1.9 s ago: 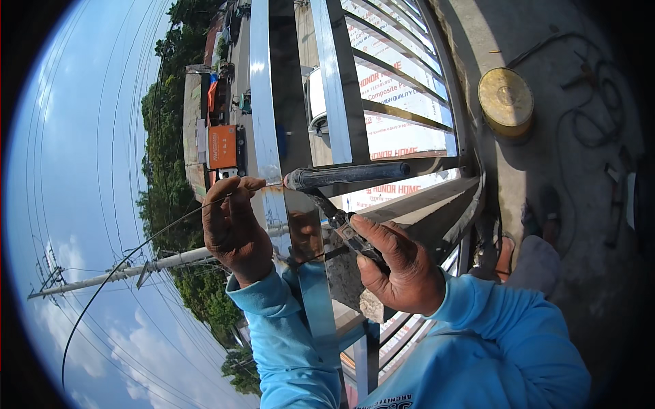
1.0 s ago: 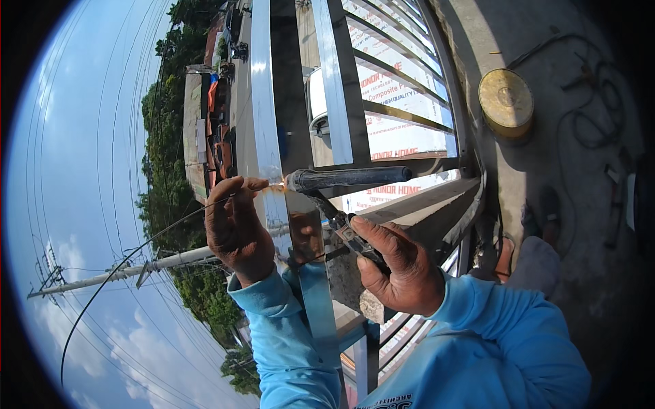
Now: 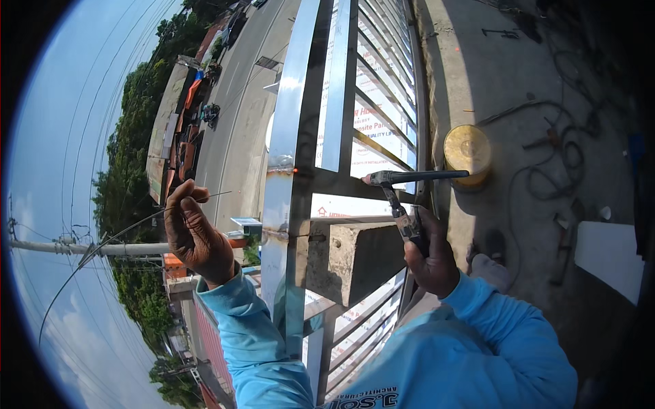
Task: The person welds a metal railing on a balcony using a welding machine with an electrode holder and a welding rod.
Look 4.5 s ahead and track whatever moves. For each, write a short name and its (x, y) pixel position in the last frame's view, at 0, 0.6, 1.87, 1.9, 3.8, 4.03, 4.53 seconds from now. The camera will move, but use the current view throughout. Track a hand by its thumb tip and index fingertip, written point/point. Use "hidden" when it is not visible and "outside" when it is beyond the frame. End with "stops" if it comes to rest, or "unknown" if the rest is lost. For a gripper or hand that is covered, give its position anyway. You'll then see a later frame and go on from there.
black TIG welding torch: (395, 204) (485, 227) (345, 268) (345, 268) (336, 261) stops
long thin filler rod: (113, 237) (200, 377) (199, 276) (201, 277) (202, 263) stops
left hand: (186, 205)/(184, 187) (226, 332)/(217, 324) (268, 237)/(271, 227) (268, 238)/(272, 227) (281, 241)/(282, 226) (283, 252)/(273, 221) (279, 245)/(276, 221)
right hand: (409, 248)/(421, 211) (497, 266)/(510, 227) (351, 301)/(363, 277) (351, 301)/(363, 277) (350, 294)/(352, 267) stops

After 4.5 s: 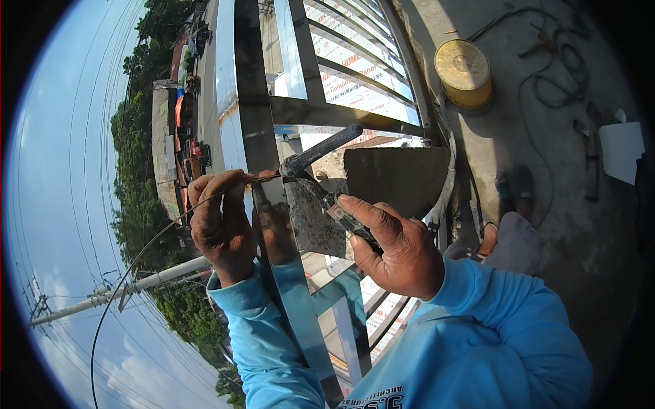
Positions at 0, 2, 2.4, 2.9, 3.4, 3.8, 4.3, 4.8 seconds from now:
black TIG welding torch: (324, 198) (325, 199) (326, 199) (328, 197) (329, 197) (325, 199) (329, 196) (341, 191)
long thin filler rod: (149, 242) (152, 245) (157, 245) (158, 245) (161, 245) (162, 247) (175, 254) (221, 284)
left hand: (243, 198)/(234, 170) (251, 199)/(238, 174) (240, 193)/(241, 172) (240, 189)/(242, 171) (241, 190)/(241, 173) (244, 192)/(243, 174) (250, 187)/(249, 174) (256, 211)/(253, 201)
right hand: (359, 242)/(346, 197) (364, 243)/(349, 200) (364, 242)/(350, 199) (363, 241)/(353, 198) (364, 241)/(352, 197) (363, 241)/(349, 200) (363, 240)/(353, 194) (367, 233)/(367, 184)

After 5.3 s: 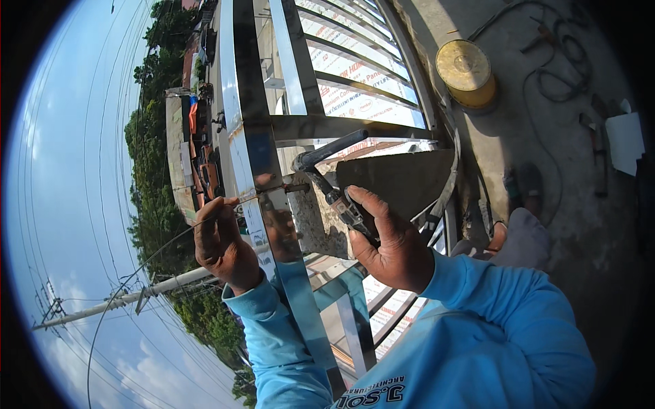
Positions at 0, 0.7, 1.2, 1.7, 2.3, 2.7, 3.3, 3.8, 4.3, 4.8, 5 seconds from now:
black TIG welding torch: (332, 194) (322, 203) stops
long thin filler rod: (154, 257) (162, 250) (162, 250) (162, 251) (164, 249) (163, 250) (163, 250) (163, 250) (164, 250) (159, 248) (157, 248)
right hand: (359, 236)/(356, 189) (352, 242)/(341, 201) (352, 242)/(338, 201) (352, 240)/(339, 200) (354, 243)/(340, 202) (352, 239)/(342, 197) (351, 240)/(339, 200) stops

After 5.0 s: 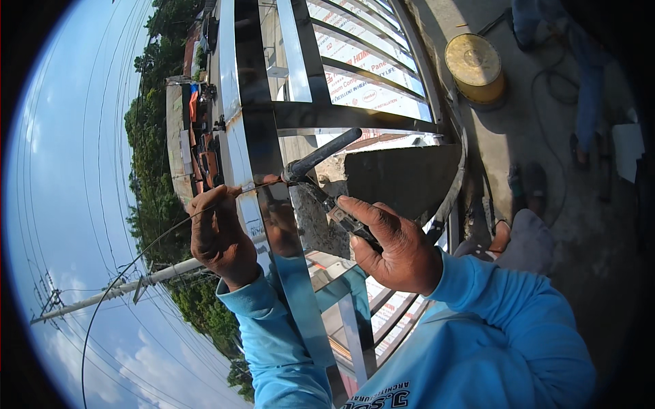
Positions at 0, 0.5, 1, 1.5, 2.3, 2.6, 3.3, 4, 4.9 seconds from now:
black TIG welding torch: (327, 202) (327, 202) (330, 202) (328, 202) (330, 202) (329, 203) (328, 204) (327, 203) (348, 197)
long thin filler rod: (145, 248) (149, 249) (153, 250) (160, 253) (162, 254) (165, 254) (168, 253) (169, 253) (154, 264)
right hand: (361, 243)/(347, 200) (360, 242)/(346, 200) (360, 241)/(350, 196) (361, 243)/(348, 199) (361, 241)/(350, 196) (364, 244)/(348, 203) (362, 243)/(348, 201) (363, 243)/(347, 202) (381, 239)/(382, 186)

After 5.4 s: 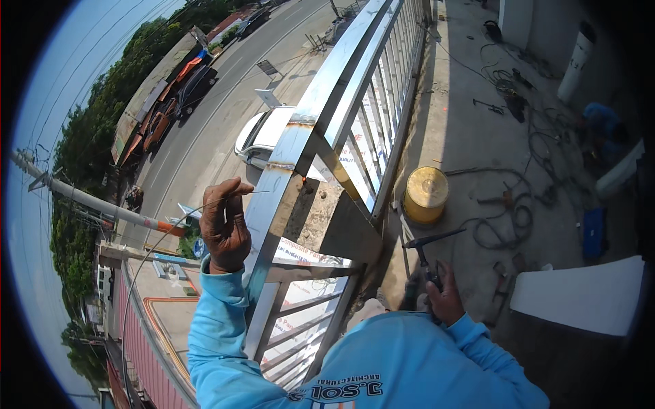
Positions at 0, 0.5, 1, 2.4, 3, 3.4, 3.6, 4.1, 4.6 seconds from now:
black TIG welding torch: (426, 269) (458, 258) (457, 252) (476, 248) (474, 250) (463, 251) (448, 252) (340, 210) (328, 209)
long thin filler rod: (156, 245) (336, 347) (356, 355) (407, 323) (384, 328) (303, 352) (229, 337) (147, 170) (203, 143)
left hand: (236, 198)/(234, 182) (347, 296)/(349, 285) (374, 305)/(372, 297) (433, 289)/(431, 282) (405, 290)/(405, 281) (328, 299)/(323, 292) (272, 299)/(257, 293) (239, 164)/(245, 153) (277, 165)/(280, 152)
right hand: (429, 283)/(438, 259) (465, 270)/(470, 249) (466, 265)/(467, 244) (484, 267)/(488, 249) (480, 269)/(485, 248) (471, 268)/(475, 246) (458, 268)/(463, 243) (345, 246)/(363, 211) (326, 243)/(346, 215)

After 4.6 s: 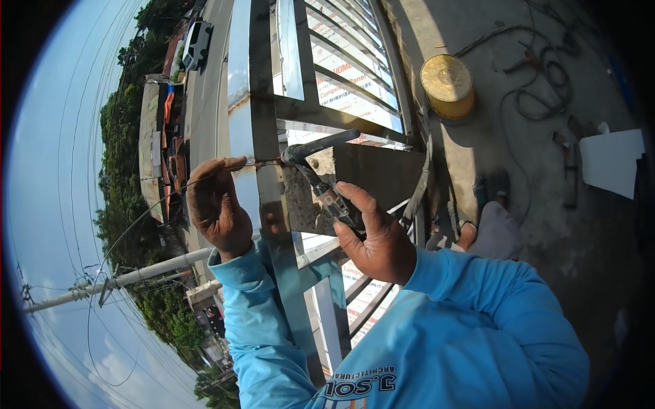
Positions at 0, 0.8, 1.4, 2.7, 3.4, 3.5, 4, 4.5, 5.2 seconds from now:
long thin filler rod: (131, 227) (143, 213) (152, 216) stops
left hand: (225, 178)/(218, 162) (230, 172)/(226, 155) (254, 175)/(236, 154) (251, 176)/(235, 155) (258, 176)/(232, 154) (262, 176)/(234, 154) (266, 179)/(234, 153) (261, 176)/(231, 154) (261, 175)/(233, 154)
right hand: (342, 228)/(345, 184) (340, 221)/(337, 179) (336, 220)/(329, 181) stops

